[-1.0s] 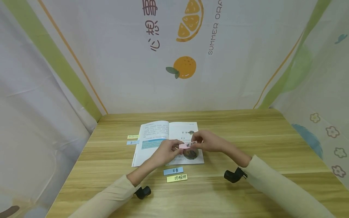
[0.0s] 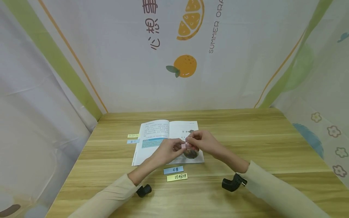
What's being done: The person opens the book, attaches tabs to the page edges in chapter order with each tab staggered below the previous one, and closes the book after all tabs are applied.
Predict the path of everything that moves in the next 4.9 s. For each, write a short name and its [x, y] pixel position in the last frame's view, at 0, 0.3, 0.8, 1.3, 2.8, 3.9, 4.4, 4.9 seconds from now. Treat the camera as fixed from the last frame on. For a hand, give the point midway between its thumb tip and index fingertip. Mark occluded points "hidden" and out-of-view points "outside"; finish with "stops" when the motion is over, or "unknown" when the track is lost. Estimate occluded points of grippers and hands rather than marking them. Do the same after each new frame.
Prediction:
pink sticky tab pad: [187, 146] [187, 147] [178, 148] [161, 158] [156, 167] stops
single pink sticky tab: [188, 145] [187, 145] [187, 136] [205, 135] [206, 136] [204, 140] stops
left hand: [184, 149] [182, 150] [172, 150] [156, 160] [158, 157] [181, 146] [189, 138] [195, 138]
right hand: [185, 143] [182, 143] [190, 138] [207, 136] [209, 137] [207, 140] stops

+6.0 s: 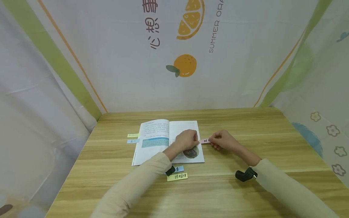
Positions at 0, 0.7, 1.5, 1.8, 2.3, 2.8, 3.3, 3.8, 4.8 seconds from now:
left hand: [195, 143] [167, 156] [156, 156] [159, 156] [161, 156] [153, 156] stops
right hand: [208, 142] [199, 140] [190, 159] [190, 159] [190, 159] [190, 159] [200, 156] [196, 160] [193, 161]

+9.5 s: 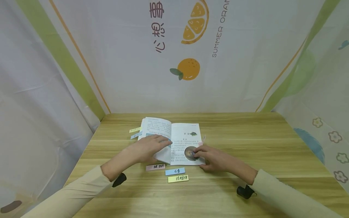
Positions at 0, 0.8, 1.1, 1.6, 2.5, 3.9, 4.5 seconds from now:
green-covered paperback book: [171, 143] [171, 142] [172, 142] [172, 142] [173, 141] [188, 142] [188, 142]
left hand: [161, 152] [162, 152] [163, 152] [165, 154] [167, 154] [188, 153] [188, 155]
right hand: [195, 163] [195, 163] [195, 163] [195, 163] [195, 163] [222, 159] [215, 161]

